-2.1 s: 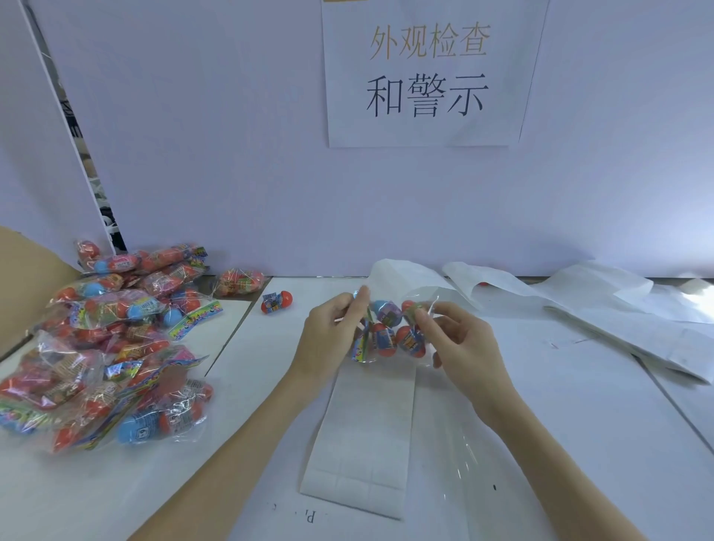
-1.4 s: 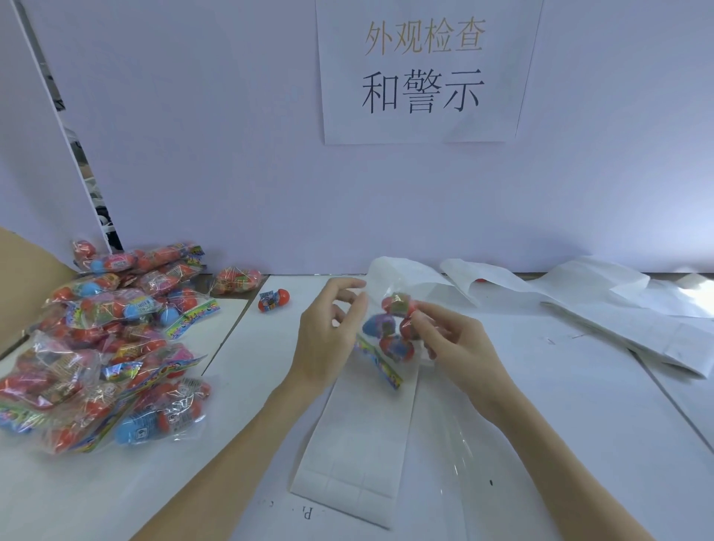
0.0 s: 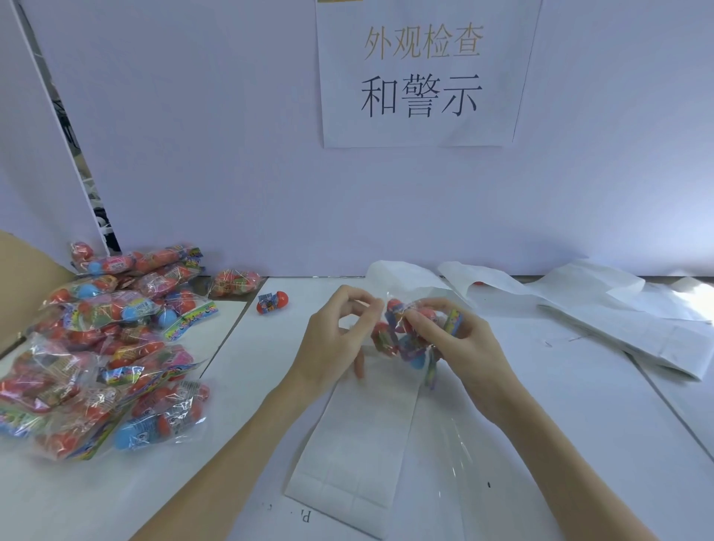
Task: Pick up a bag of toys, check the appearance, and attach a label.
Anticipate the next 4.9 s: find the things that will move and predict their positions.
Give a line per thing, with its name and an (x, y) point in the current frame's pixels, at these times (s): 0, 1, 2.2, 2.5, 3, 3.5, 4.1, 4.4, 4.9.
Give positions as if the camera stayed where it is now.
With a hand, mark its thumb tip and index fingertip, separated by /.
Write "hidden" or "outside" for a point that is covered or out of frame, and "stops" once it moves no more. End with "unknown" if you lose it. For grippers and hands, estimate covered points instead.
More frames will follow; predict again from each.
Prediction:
clear bag of red and blue toy eggs: (411, 337) (398, 341) (399, 324) (398, 330) (392, 330) (389, 339) (361, 310) (363, 310) (383, 289)
left hand: (376, 301)/(375, 309) (364, 314)/(369, 320) (365, 303)/(368, 308) (365, 311)/(373, 321) (360, 306)/(364, 323) (368, 306)/(361, 333) (331, 287)/(338, 300) (332, 282)/(336, 295) (348, 291)/(360, 292)
right hand: (411, 312)/(408, 312) (416, 314)/(407, 313) (429, 310)/(419, 312) (431, 311)/(414, 310) (420, 315)/(402, 328) (418, 307)/(403, 322) (401, 320)/(396, 351) (398, 336)/(396, 357) (452, 282)/(412, 311)

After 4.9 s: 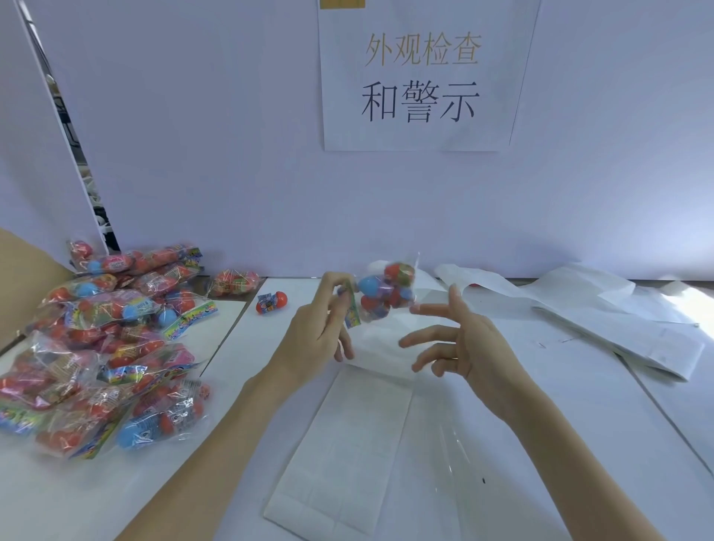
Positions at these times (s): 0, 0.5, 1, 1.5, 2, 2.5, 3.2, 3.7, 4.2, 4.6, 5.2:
clear bag of red and blue toy eggs: (382, 290) (394, 310) (387, 326) (382, 355) (387, 343) (378, 317) (389, 335) (405, 298) (396, 329) (395, 338) (416, 347)
left hand: (348, 292)/(359, 293) (351, 283)/(354, 278) (360, 292)/(354, 301) (334, 278)/(335, 286) (372, 305)/(364, 312) (339, 307)/(342, 300) (363, 295)/(367, 307) (372, 306)/(378, 302) (370, 307)/(376, 307) (369, 307)/(380, 305) (382, 318)/(388, 320)
right hand: (450, 284)/(410, 312) (420, 324)/(410, 304) (427, 301)/(411, 313) (405, 331)/(388, 321) (417, 307)/(393, 312) (416, 312)/(405, 318) (411, 312)/(409, 339) (429, 294)/(421, 296) (426, 301)/(402, 323) (424, 305)/(408, 294) (428, 306)/(418, 311)

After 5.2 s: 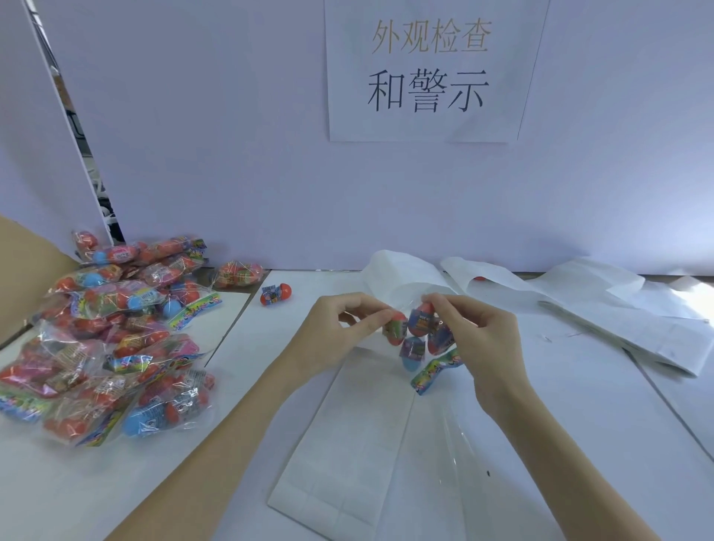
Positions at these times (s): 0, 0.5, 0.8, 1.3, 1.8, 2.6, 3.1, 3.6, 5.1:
clear bag of red and blue toy eggs: (422, 340) (401, 332) (416, 345) (379, 319) (397, 318) (393, 310) (404, 301) (414, 303) (387, 292)
long white label backing strip: (350, 428) (350, 428) (350, 428) (350, 428) (350, 428) (350, 428) (350, 428) (350, 428) (372, 412)
left hand: (387, 311)/(393, 312) (361, 296)/(369, 298) (389, 301)/(398, 306) (353, 275)/(357, 295) (391, 331)/(400, 296) (374, 302)/(373, 276) (382, 308)/(392, 280) (384, 309)/(398, 281) (378, 313)/(374, 319)
right hand: (434, 299)/(424, 303) (426, 305)/(416, 307) (421, 302)/(410, 318) (407, 313)/(408, 337) (431, 287)/(404, 313) (417, 326)/(410, 313) (418, 327)/(401, 298) (431, 344)/(409, 292) (413, 317)/(408, 326)

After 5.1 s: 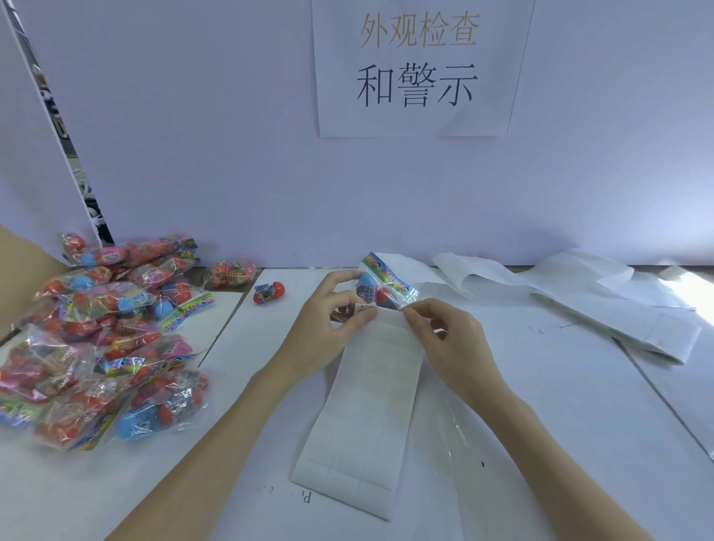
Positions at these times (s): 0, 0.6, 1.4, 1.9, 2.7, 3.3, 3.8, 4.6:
clear bag of red and blue toy eggs: (380, 288) (382, 290) (377, 296) (366, 289) (380, 269) (387, 280) (392, 285) (363, 272)
long white label backing strip: (367, 407) (394, 410) (393, 417) stops
small white printed label: hidden (379, 319) (379, 325) (443, 284) (414, 288) (424, 281) (422, 282) (405, 284)
left hand: (371, 309)/(368, 315) (369, 302)/(377, 318) (371, 307)/(385, 319) (354, 286)/(370, 296) (372, 290)/(365, 259) (375, 292)/(363, 292) (374, 299)/(390, 292) (342, 268)/(369, 264)
right hand: (407, 312)/(402, 321) (407, 321)/(401, 301) (388, 331)/(382, 323) (449, 289)/(450, 283) (421, 290)/(427, 271) (425, 288)/(430, 270) (427, 286)/(430, 268) (413, 294)/(405, 282)

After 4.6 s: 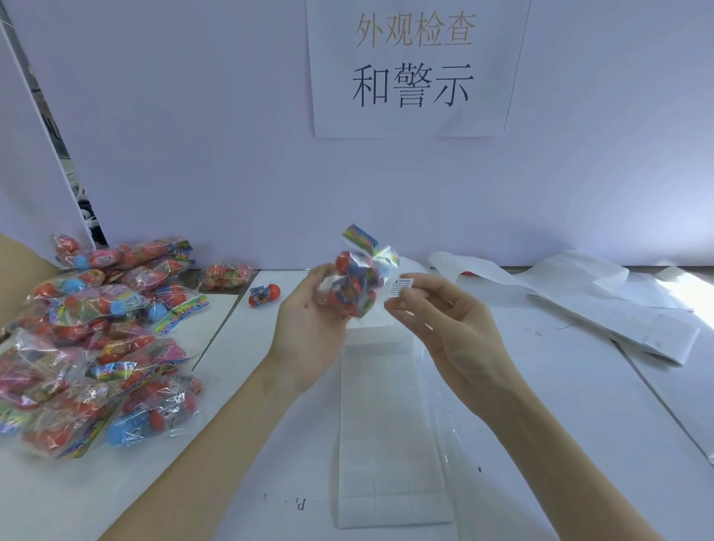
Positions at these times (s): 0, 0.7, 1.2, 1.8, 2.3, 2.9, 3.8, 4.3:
clear bag of red and blue toy eggs: (358, 274) (374, 272) (379, 273) (377, 275) (385, 276) hidden hidden hidden
clear bag of red and orange toy eggs: (225, 276) (225, 276) (225, 276) (225, 276) (225, 276) (225, 276) (241, 286) (367, 296)
small white printed label: (400, 287) (387, 303) (390, 303) (389, 303) (392, 297) hidden hidden hidden
left hand: (337, 270)/(364, 266) (357, 275)/(362, 279) (362, 279)/(370, 278) (386, 299)/(368, 279) (373, 281)/(370, 281) (239, 297)/(220, 280) (217, 312)/(229, 295) (339, 286)/(353, 274)
right hand: (409, 296)/(401, 285) (401, 306)/(394, 311) (400, 306)/(394, 310) (398, 293)/(399, 300) (403, 292)/(392, 314) (432, 288)/(410, 261) (413, 309)/(392, 296) (408, 290)/(371, 304)

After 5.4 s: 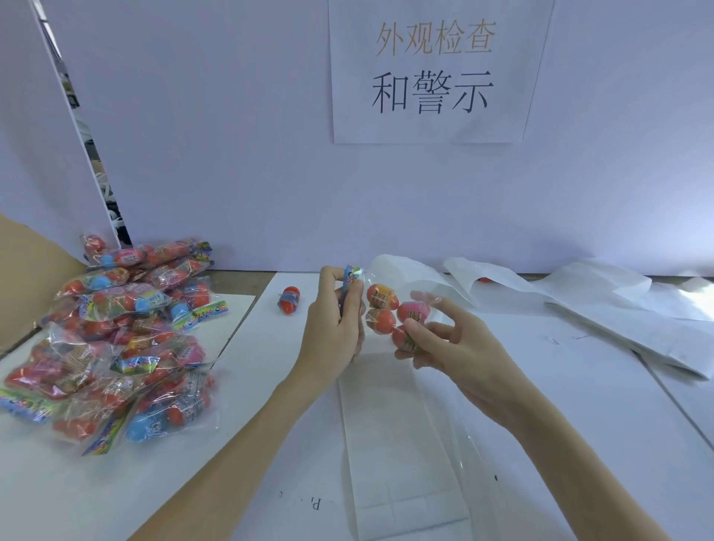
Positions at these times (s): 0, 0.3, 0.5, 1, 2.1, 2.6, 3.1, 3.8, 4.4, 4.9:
clear bag of red and orange toy eggs: (388, 313) (392, 305) (399, 315) (395, 345) (423, 282) (415, 291) (419, 282) (365, 272) (374, 282) (361, 282)
long white label backing strip: (396, 435) (396, 435) (396, 435) (396, 435) (396, 435) (396, 435) (396, 435) (394, 423) (386, 417) (362, 411)
left hand: (356, 280)/(356, 287) (354, 274)/(348, 280) (356, 272)/(339, 255) (389, 290)/(395, 295) (390, 303)/(383, 290) (390, 315)/(383, 315) (397, 305)/(397, 301) (351, 289)/(377, 279) (377, 302)/(377, 318) (359, 286)/(363, 312)
right hand: (408, 320)/(408, 295) (405, 321)/(409, 305) (412, 318)/(413, 309) (432, 300)/(415, 330) (422, 310)/(438, 308) (421, 310)/(444, 319) (414, 315)/(435, 290) (419, 331)/(410, 330) (408, 330)/(412, 313) (399, 344)/(402, 336)

